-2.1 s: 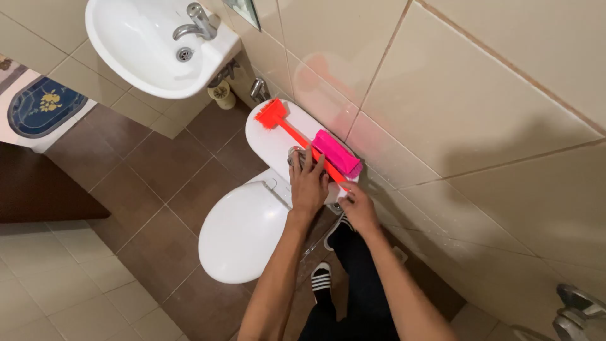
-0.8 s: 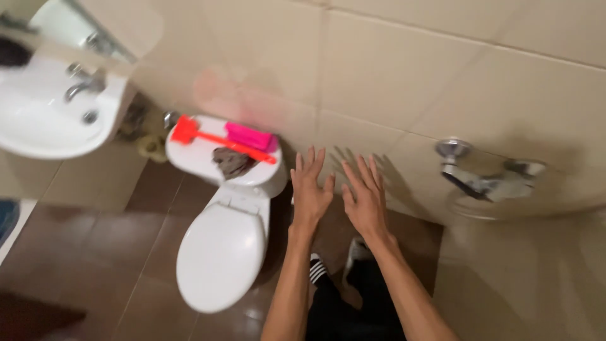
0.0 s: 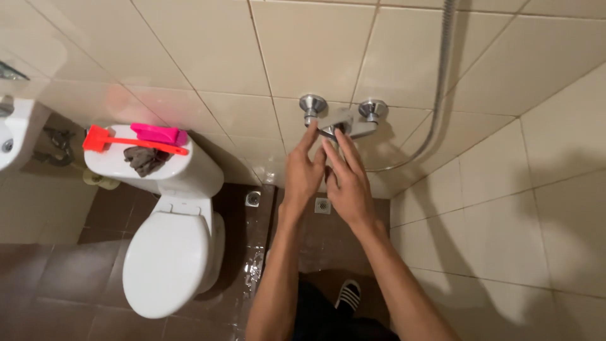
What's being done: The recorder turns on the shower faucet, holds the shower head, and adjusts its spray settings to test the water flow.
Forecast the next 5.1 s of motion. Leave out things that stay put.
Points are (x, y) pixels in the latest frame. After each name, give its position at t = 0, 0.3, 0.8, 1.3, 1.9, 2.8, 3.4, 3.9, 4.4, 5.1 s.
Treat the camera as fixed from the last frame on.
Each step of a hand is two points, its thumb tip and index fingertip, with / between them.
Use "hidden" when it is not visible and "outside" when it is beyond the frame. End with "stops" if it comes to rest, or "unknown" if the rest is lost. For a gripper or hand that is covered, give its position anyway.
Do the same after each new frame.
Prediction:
chrome faucet lever: (333, 118) (348, 127) (352, 129) (352, 129) hidden hidden hidden hidden hidden hidden
left hand: (322, 147)/(314, 120) (346, 161)/(340, 136) (353, 148)/(345, 133) (347, 144)/(342, 132) (373, 110)/(363, 82) unknown
right hand: (331, 171)/(325, 140) (352, 180)/(352, 142) (364, 185)/(363, 146) (366, 180)/(359, 143) (398, 129)/(399, 89) unknown

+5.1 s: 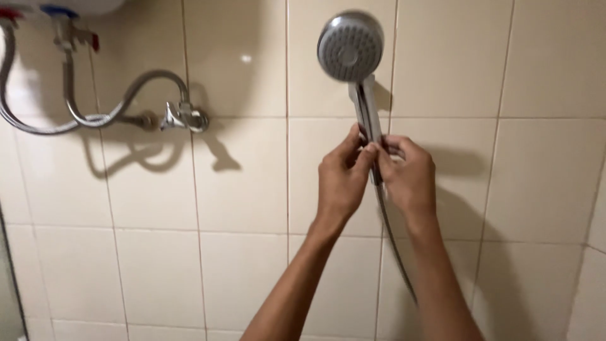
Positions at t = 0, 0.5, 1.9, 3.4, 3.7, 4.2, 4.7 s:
chrome handheld shower head: (358, 76) (384, 293) outside outside outside outside outside
left hand: (372, 147)/(360, 124) outside/(424, 323) outside outside outside outside outside
right hand: (375, 145)/(381, 140) outside outside outside outside outside outside

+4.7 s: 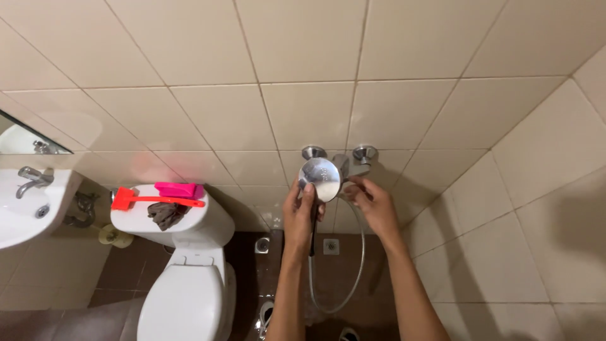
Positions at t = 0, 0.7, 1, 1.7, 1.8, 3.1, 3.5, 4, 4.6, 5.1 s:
chrome handheld shower head: (319, 184) (316, 174) (327, 178) (342, 184) (342, 185) (391, 217) (395, 230) (438, 234) (400, 228) (348, 237)
left hand: (310, 184)/(316, 175) (308, 175)/(310, 161) (323, 184)/(315, 166) (334, 209)/(320, 170) (332, 209)/(322, 170) (387, 244)/(365, 202) (392, 253)/(378, 222) (435, 254)/(424, 222) (395, 246)/(383, 213) (342, 256)/(333, 222)
right hand: (353, 188)/(349, 180) (349, 176)/(343, 171) (348, 176)/(343, 164) (344, 195)/(344, 182) (340, 198)/(341, 188) (391, 231)/(392, 220) (394, 247)/(393, 229) (434, 248)/(436, 239) (395, 245)/(400, 238) (343, 252)/(349, 242)

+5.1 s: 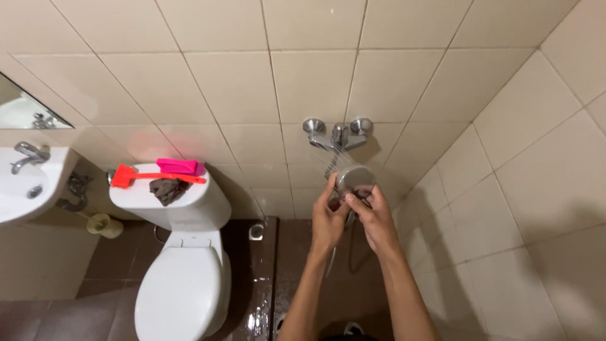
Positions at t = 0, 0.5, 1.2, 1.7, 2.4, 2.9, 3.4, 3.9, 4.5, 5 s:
chrome handheld shower head: (355, 184) (332, 196) (292, 187) (266, 201) (277, 225) (293, 232) (317, 240) (314, 240) (355, 255) (412, 279)
left hand: (350, 201)/(340, 172) (328, 212)/(319, 185) (287, 205)/(278, 177) (264, 217)/(253, 193) (276, 239)/(265, 216) (288, 243)/(279, 225) (310, 249)/(301, 229) (306, 248)/(293, 227) (343, 259)/(334, 240) (397, 282)/(390, 259)
right hand: (351, 197)/(356, 190) (331, 205)/(333, 204) (294, 196)/(291, 195) (269, 209)/(268, 206) (278, 230)/(280, 226) (294, 241)/(293, 242) (317, 251)/(317, 253) (317, 250)/(319, 244) (354, 268)/(355, 260) (409, 293)/(410, 284)

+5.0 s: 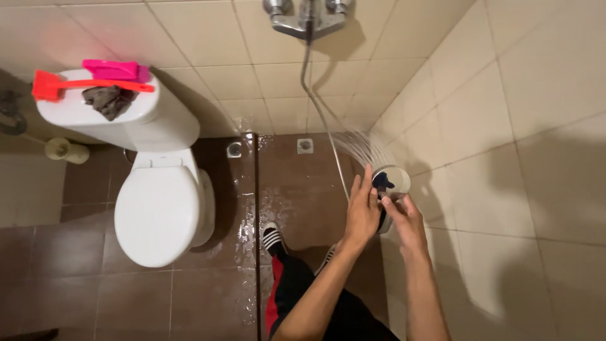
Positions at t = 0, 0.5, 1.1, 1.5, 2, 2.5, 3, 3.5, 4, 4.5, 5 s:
chrome handheld shower head: (390, 185) (448, 195) (426, 196) (408, 190) (357, 199) (307, 215) (266, 222) (259, 229) (283, 241) (313, 252) (359, 261)
left hand: (373, 189)/(367, 166) (431, 199)/(427, 172) (416, 202)/(397, 177) (394, 202)/(381, 178) (344, 213)/(335, 188) (294, 234)/(284, 209) (253, 242)/(240, 219) (245, 248)/(234, 225) (269, 252)/(265, 233) (301, 258)/(298, 240) (346, 264)/(343, 247)
right hand: (385, 199)/(387, 190) (438, 210)/(438, 202) (422, 209)/(425, 194) (404, 204)/(433, 186) (356, 211)/(381, 189) (310, 226)/(330, 200) (271, 234)/(293, 201) (261, 242)/(282, 210) (281, 251)/(299, 226) (309, 259)/(325, 240) (357, 267)/(360, 262)

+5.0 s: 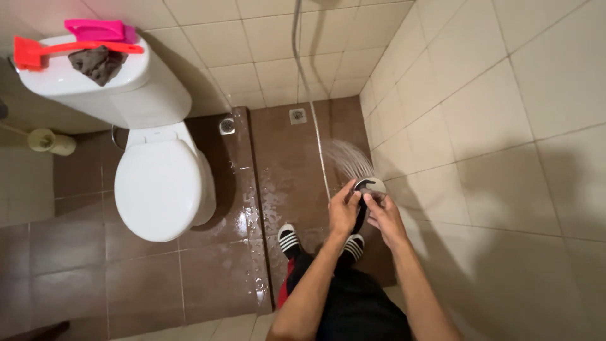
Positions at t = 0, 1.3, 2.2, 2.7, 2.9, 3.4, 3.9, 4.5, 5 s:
chrome handheld shower head: (369, 191) (448, 204) (433, 196) (428, 197) (426, 201) (398, 205) (346, 216) (315, 220) (287, 227)
left hand: (357, 193)/(353, 180) (438, 203)/(432, 189) (427, 206)/(418, 186) (424, 209)/(413, 189) (420, 213)/(410, 193) (394, 220)/(380, 199) (342, 231)/(326, 212) (306, 233)/(295, 216) (280, 239)/(269, 224)
right hand: (368, 196)/(370, 196) (443, 205)/(437, 202) (432, 203)/(446, 183) (432, 202)/(439, 182) (428, 205)/(437, 185) (400, 207)/(410, 184) (351, 217)/(363, 192) (320, 221)/(328, 199) (292, 228)/(299, 206)

